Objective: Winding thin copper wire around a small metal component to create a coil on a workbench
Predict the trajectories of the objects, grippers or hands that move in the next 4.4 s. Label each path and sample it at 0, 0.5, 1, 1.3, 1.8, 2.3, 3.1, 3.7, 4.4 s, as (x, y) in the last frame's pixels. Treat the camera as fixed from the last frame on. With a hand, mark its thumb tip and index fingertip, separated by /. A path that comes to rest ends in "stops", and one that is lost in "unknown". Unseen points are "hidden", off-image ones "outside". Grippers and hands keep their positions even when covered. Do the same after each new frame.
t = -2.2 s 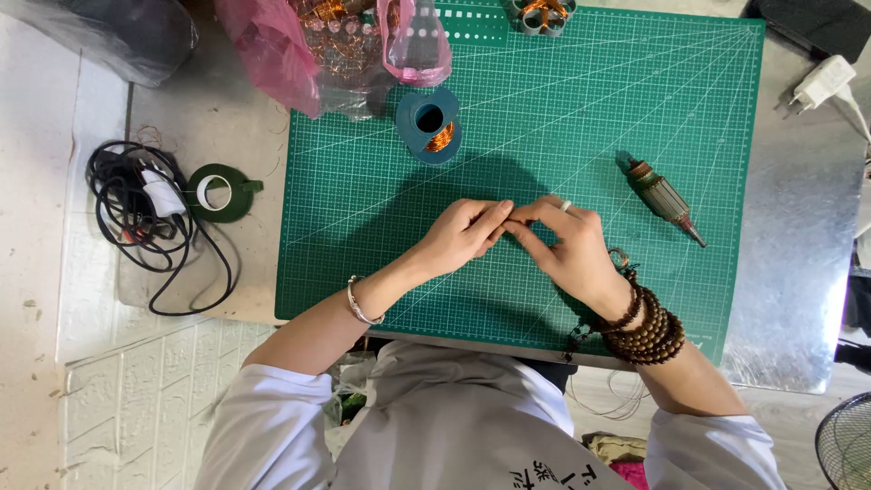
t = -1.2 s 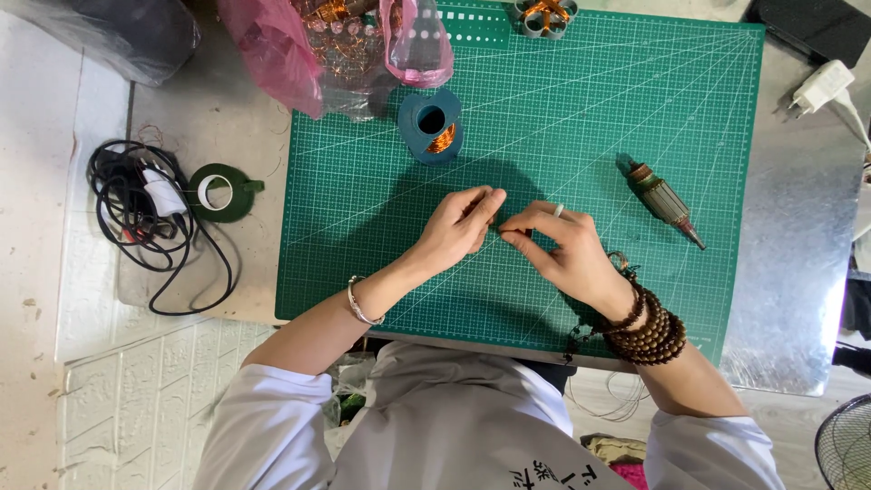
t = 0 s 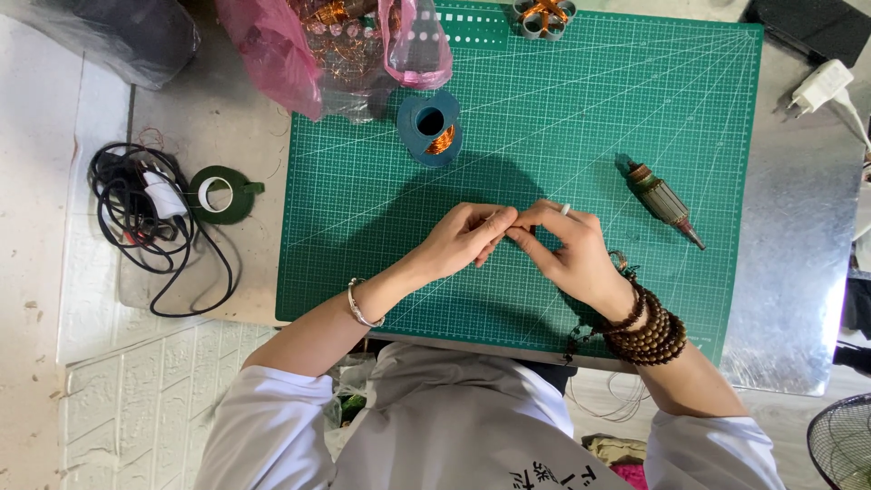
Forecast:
small copper wire coil: (501, 230) (480, 221) (481, 223) (481, 220) (485, 219) (486, 225) (485, 222) (480, 218) (469, 201)
left hand: (511, 212)/(501, 247) (511, 209)/(494, 247) (512, 210)/(500, 245) (516, 214)/(505, 239) (507, 233)/(511, 225) (498, 217)/(514, 216) (498, 192)/(517, 212) (494, 187)/(509, 211) (497, 195)/(503, 208)
right hand: (509, 231)/(509, 230) (510, 232)/(511, 228) (511, 232)/(509, 229) (511, 229)/(511, 227) (521, 220)/(520, 216) (514, 221)/(516, 214) (520, 208)/(523, 209) (536, 204)/(539, 206) (533, 216)/(540, 214)

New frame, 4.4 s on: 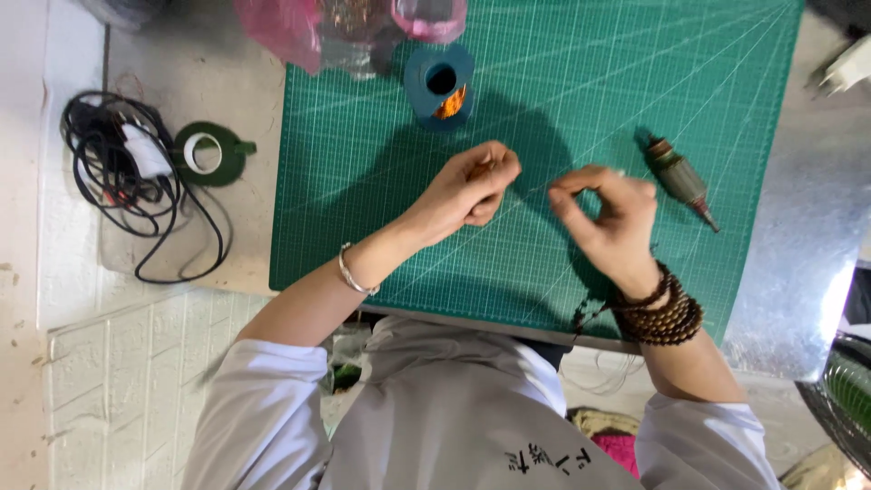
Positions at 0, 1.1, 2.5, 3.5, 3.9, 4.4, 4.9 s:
small copper wire coil: (480, 170) (488, 184) (497, 194) (493, 200) (496, 198) (502, 197) (498, 184)
left hand: (512, 165)/(517, 180) (512, 175)/(524, 176) (530, 196)/(534, 192) (504, 154)/(523, 183) (508, 155)/(510, 194) (501, 162)/(515, 173) (512, 176)/(521, 172)
right hand: (549, 190)/(557, 188) (513, 217)/(496, 207) (521, 199)/(523, 195) (481, 210)/(493, 196) (477, 205)/(484, 199) (478, 216)/(484, 208) (481, 211)/(481, 210)

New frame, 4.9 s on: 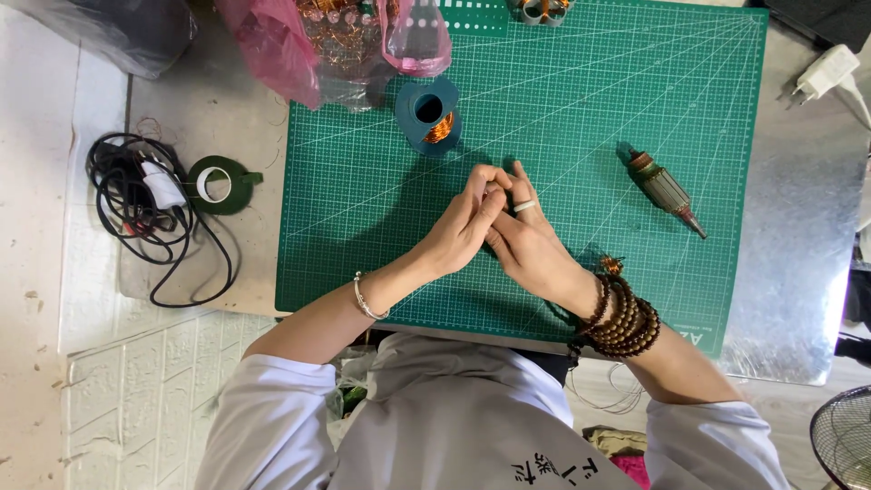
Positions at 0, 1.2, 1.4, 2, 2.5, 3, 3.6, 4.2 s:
left hand: (499, 193)/(508, 189) (518, 207)/(522, 212) (506, 189)/(501, 206) (476, 163)/(474, 206) (498, 178)/(490, 214) (495, 180)/(492, 217) (475, 161)/(476, 209) (481, 163)/(493, 191)
right hand: (473, 226)/(473, 226) (480, 223)/(474, 213) (468, 225)/(470, 220) (498, 217)/(492, 184) (504, 206)/(499, 195) (503, 205)/(498, 202) (501, 207)/(499, 205) (493, 218)/(492, 214)

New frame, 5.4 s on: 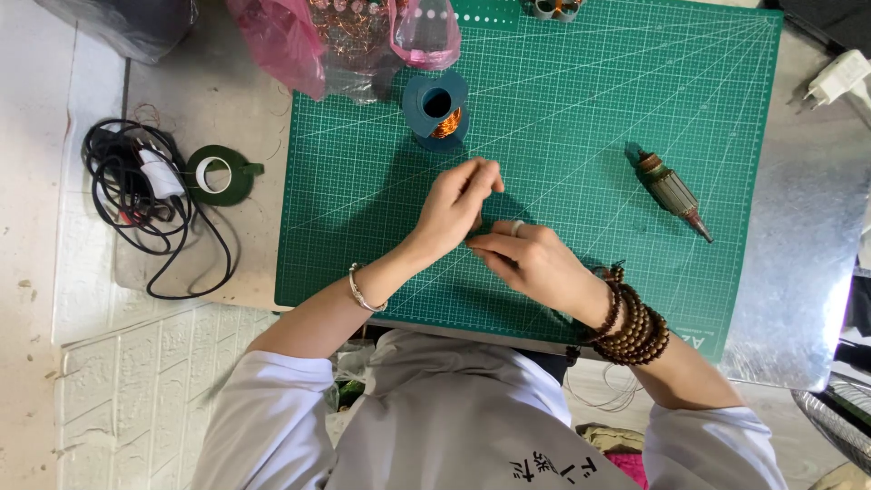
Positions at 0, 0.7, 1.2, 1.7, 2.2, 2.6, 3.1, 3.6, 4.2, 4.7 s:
left hand: (493, 168)/(503, 193) (513, 182)/(501, 226) (508, 187)/(502, 230) (505, 185)/(497, 226) (509, 179)/(500, 222) (506, 185)/(500, 224) (503, 180)/(518, 201) (504, 185)/(525, 198) (502, 183)/(526, 189) (518, 197)/(528, 192)
right hand: (478, 247)/(471, 246) (489, 232)/(491, 229) (501, 225)/(504, 223) (498, 226)/(504, 219) (503, 228)/(500, 222) (499, 227)/(495, 222) (497, 223)/(504, 223) (511, 216)/(506, 217) (514, 209)/(512, 205) (515, 212)/(515, 210)

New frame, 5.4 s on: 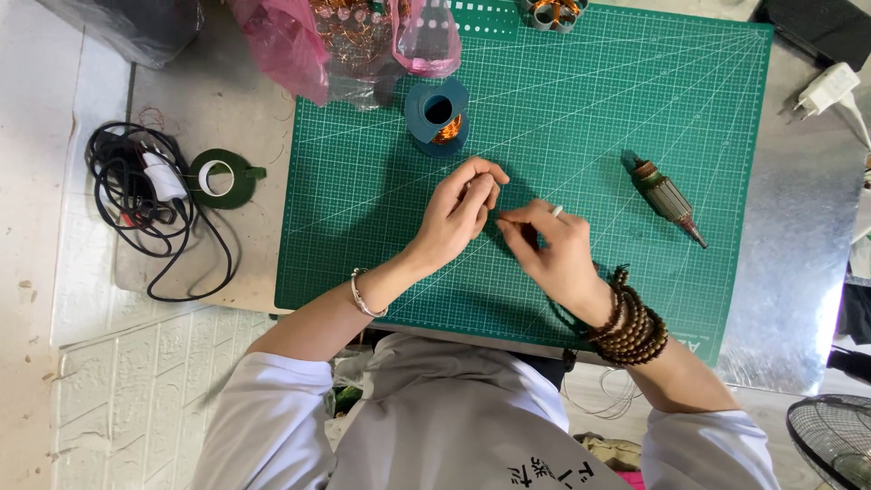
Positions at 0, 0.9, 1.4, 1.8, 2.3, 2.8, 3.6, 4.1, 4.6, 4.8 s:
small copper wire coil: (467, 191) (460, 196) (457, 199) (469, 208) (484, 220) (474, 217) (459, 212) (461, 198) (471, 198) (477, 206)
left hand: (484, 180)/(507, 181) (451, 149)/(459, 191) (429, 145)/(469, 195) (445, 144)/(455, 192) (494, 170)/(484, 215) (506, 192)/(491, 234) (458, 142)/(468, 190) (453, 150)/(488, 185) (471, 150)/(500, 174) (494, 167)/(508, 179)
right hand: (504, 222)/(505, 220) (489, 231)/(486, 227) (481, 233)/(478, 238) (482, 240)/(475, 238) (483, 242)/(482, 242) (494, 233)/(495, 229) (487, 238)/(482, 237) (509, 220)/(507, 214) (545, 197)/(543, 196) (556, 192)/(554, 186)

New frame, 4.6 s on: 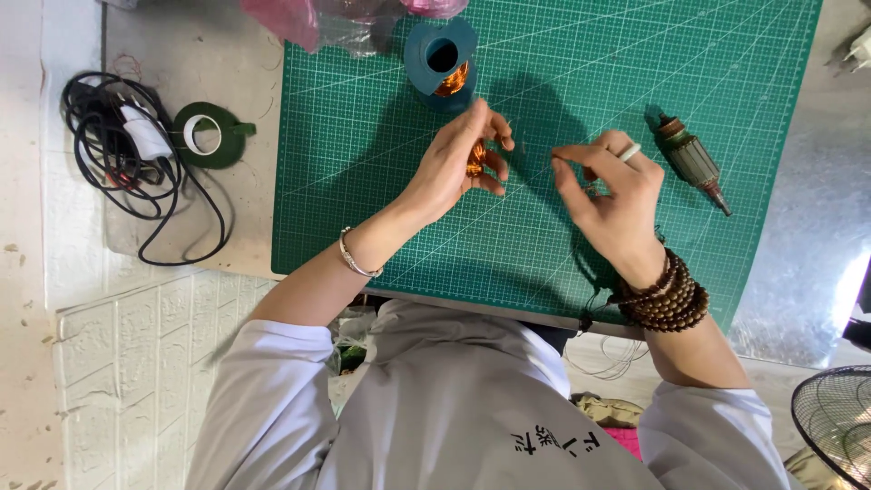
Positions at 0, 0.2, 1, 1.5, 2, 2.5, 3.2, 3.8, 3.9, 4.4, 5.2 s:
small copper wire coil: (476, 159) (483, 167) (489, 164) (532, 140) (511, 155) (505, 146) (496, 138) (476, 104) (455, 94) (450, 82) (494, 146)
left hand: (478, 104)/(509, 132) (503, 123)/(518, 138) (479, 129)/(527, 105) (509, 133)/(508, 170) (526, 173)/(530, 167) (509, 145)/(517, 153) (499, 128)/(510, 141) (465, 101)/(490, 113) (433, 81)/(464, 91) (443, 106)/(485, 93) (490, 164)/(503, 168)
right hand: (559, 159)/(557, 157) (572, 152)/(570, 145) (482, 189)/(497, 176) (522, 162)/(531, 157) (517, 176)/(519, 173) (512, 180)/(506, 160) (512, 167)/(516, 134) (537, 152)/(532, 146) (535, 153)/(528, 146) (557, 151)/(554, 89) (514, 134)/(515, 139)

